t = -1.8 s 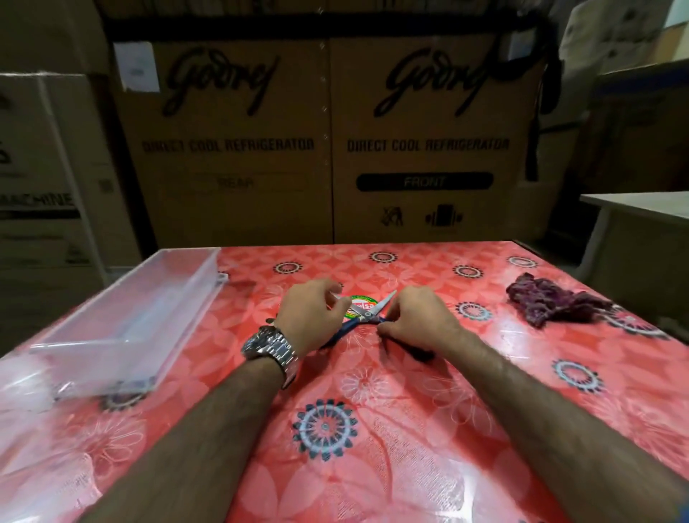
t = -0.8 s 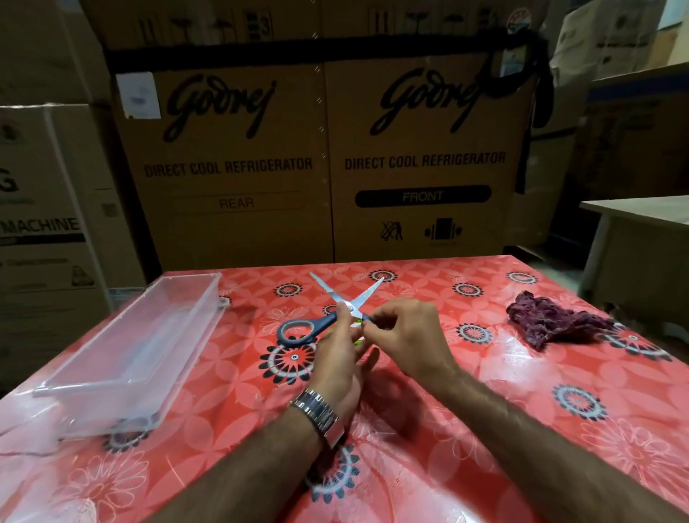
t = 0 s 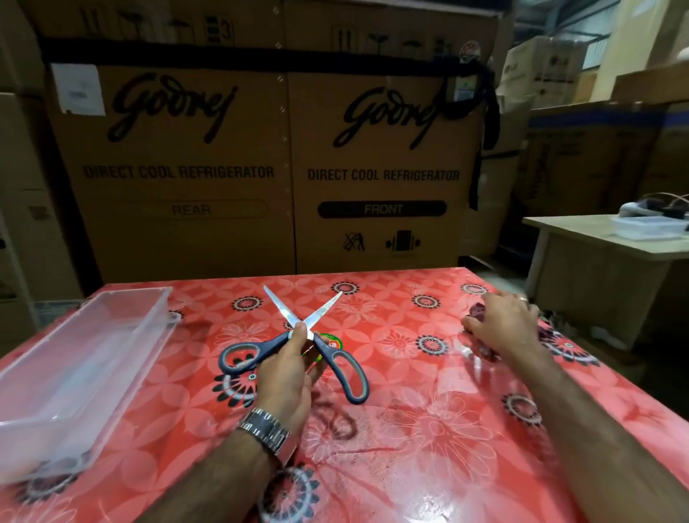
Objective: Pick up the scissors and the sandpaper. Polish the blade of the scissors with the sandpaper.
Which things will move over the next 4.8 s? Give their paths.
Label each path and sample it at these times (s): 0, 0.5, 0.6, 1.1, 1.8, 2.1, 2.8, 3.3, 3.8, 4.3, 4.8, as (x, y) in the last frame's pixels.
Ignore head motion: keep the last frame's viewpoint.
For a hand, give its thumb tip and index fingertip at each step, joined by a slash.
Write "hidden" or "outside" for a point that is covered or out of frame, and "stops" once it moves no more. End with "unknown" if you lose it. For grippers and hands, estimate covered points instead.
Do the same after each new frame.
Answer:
crumpled maroon sandpaper cloth: (497, 329) (456, 355) (451, 355) (437, 360) (388, 334) (391, 336) (386, 381) (383, 394) (389, 366) (392, 343) (398, 340)
left hand: (309, 325)/(317, 332) (308, 319)/(319, 327) (308, 319)/(320, 328) (307, 321)/(320, 330) (307, 320)/(324, 328) (301, 317)/(316, 338) (305, 316)/(323, 342) (305, 313)/(322, 344) (303, 312)/(318, 338) (309, 315)/(324, 341) (302, 314)/(314, 338)
right hand: (462, 316)/(486, 311) (434, 331)/(440, 335) (421, 334)/(430, 333) (406, 333)/(403, 333) (324, 323)/(324, 322) (328, 325)/(331, 328) (349, 317)/(346, 322) (339, 322)/(337, 328) (332, 336)/(330, 339) (327, 329)/(323, 327) (342, 330)/(336, 325)

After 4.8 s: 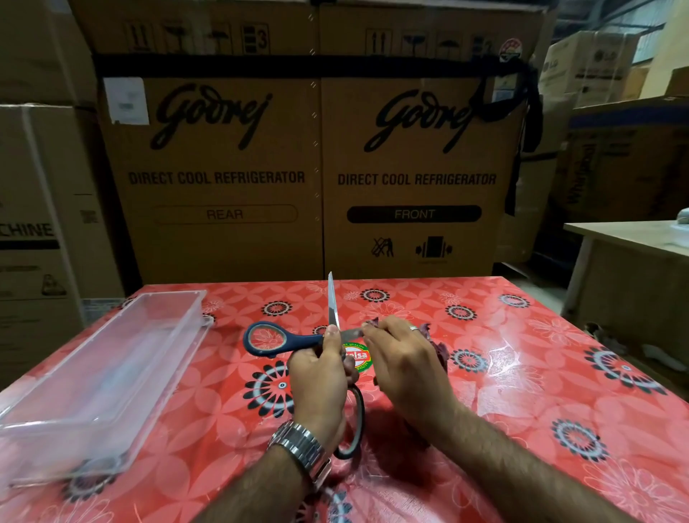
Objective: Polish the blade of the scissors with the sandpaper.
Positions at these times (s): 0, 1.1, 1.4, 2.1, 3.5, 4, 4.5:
crumpled maroon sandpaper cloth: (437, 357) (436, 357) (435, 360) (432, 359) (414, 408) (415, 436) (432, 363)
left hand: (334, 324)/(347, 351) (336, 331)/(346, 354) (334, 330)/(352, 351) (334, 325)/(344, 354) (323, 325)/(328, 344) (333, 328)/(350, 351) (336, 332)/(347, 357)
right hand: (375, 342)/(369, 337) (372, 350)/(360, 343) (364, 353)/(354, 344) (363, 355)/(353, 347) (390, 333)/(387, 337) (357, 344)/(349, 344) (358, 349)/(346, 350)

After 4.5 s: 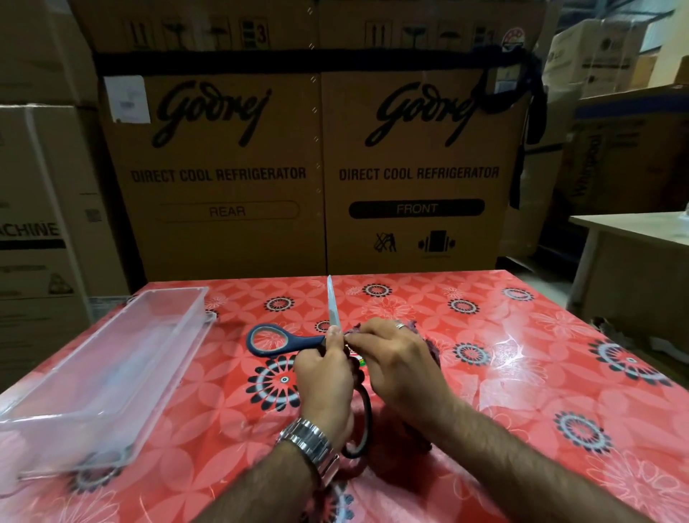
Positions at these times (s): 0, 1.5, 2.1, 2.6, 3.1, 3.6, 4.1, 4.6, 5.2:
crumpled maroon sandpaper cloth: (433, 356) (413, 424) (414, 412) (417, 415) (418, 416) (430, 408) (433, 424) (417, 438) (439, 405)
left hand: (337, 326)/(348, 351) (345, 322)/(359, 351) (348, 322)/(363, 354) (346, 325)/(356, 350) (348, 324)/(355, 347) (338, 323)/(343, 351) (338, 324)/(346, 350) (343, 324)/(358, 353) (332, 325)/(339, 350)
right hand: (359, 343)/(348, 344) (367, 336)/(366, 341) (378, 328)/(373, 331) (380, 328)/(376, 330) (379, 337)/(376, 338) (399, 323)/(394, 324) (391, 324)/(388, 327) (369, 340)/(365, 344) (407, 325)/(401, 325)

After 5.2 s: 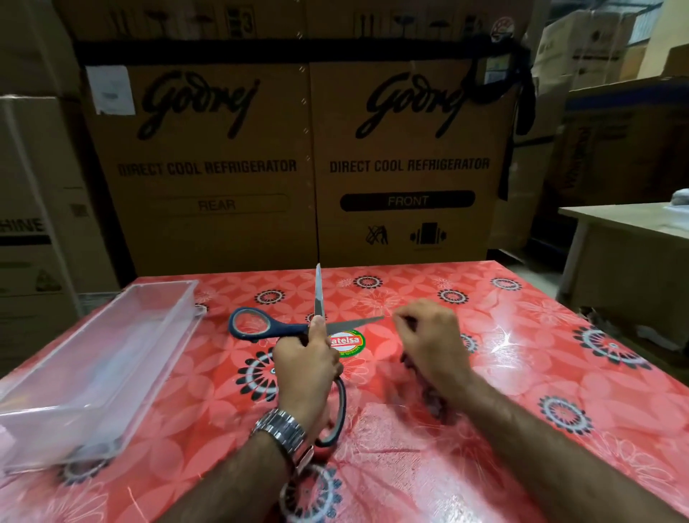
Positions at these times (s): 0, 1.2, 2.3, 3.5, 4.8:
blue-handled scissors: (319, 328) (348, 345) stops
crumpled maroon sandpaper cloth: (427, 393) (434, 391) (429, 404) (426, 402) (420, 419)
left hand: (321, 315)/(328, 340) (353, 336)/(351, 354) (355, 338)/(352, 352) (353, 333)/(352, 351) (348, 330)/(351, 358)
right hand: (396, 315)/(390, 315) (382, 315)/(376, 313) (376, 320)/(373, 325) (374, 318)/(369, 321) (361, 337)/(357, 338)

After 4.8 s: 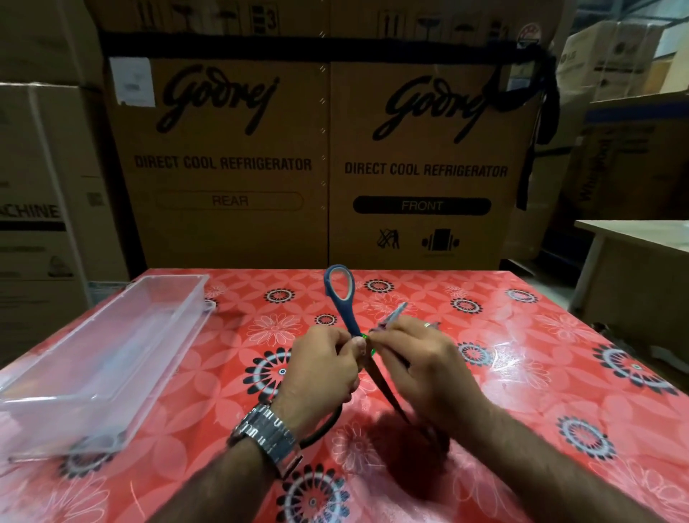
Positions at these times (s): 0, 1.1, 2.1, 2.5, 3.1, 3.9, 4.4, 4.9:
crumpled maroon sandpaper cloth: (434, 432) (443, 447) (444, 419) (443, 408) (438, 410) (438, 407) (442, 427) (440, 432)
right hand: (375, 343)/(371, 343) (375, 351)/(367, 355) (391, 333)/(381, 333) (403, 318)/(395, 317) (396, 323)/(389, 329) (400, 317)/(393, 321) (384, 343)/(376, 344) (374, 351)/(375, 350)

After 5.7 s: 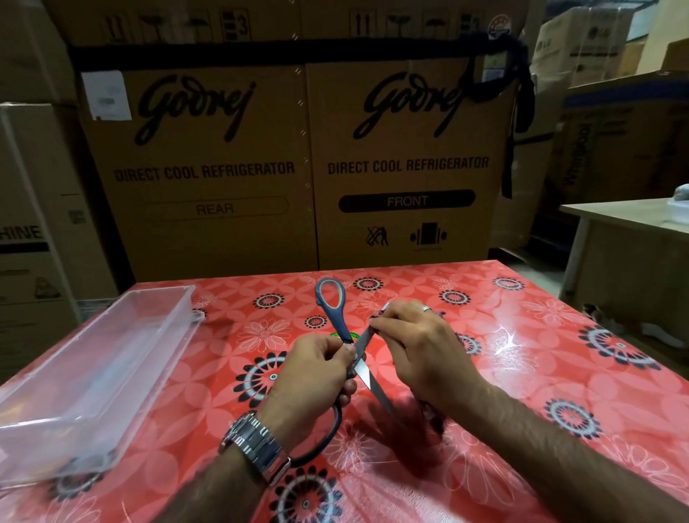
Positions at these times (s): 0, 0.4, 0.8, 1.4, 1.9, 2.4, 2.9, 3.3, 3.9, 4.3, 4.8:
blue-handled scissors: (354, 355) (349, 351) (344, 350) (348, 343) (345, 343) (348, 344) (344, 346) (350, 350) (351, 353) (346, 348) (311, 329)
crumpled maroon sandpaper cloth: (430, 413) (429, 431) (431, 436) (427, 406) (433, 351) (420, 381) (427, 384) (422, 391) (424, 389) (424, 415) (463, 413)
left hand: (350, 341)/(361, 358) (347, 342)/(355, 360) (342, 339)/(352, 357) (344, 332)/(358, 351) (343, 334)/(357, 350) (343, 334)/(358, 351) (341, 335)/(355, 352) (346, 338)/(359, 355) (350, 341)/(360, 358) (341, 336)/(354, 357) (304, 319)/(318, 335)
right hand: (384, 327)/(373, 324) (370, 340)/(356, 339) (357, 347)/(346, 349) (372, 330)/(358, 326) (361, 334)/(351, 341) (392, 304)/(379, 299) (405, 306)/(396, 297) (390, 316)/(382, 308) (389, 312)/(382, 309) (369, 343)/(361, 337) (394, 376)/(388, 378)

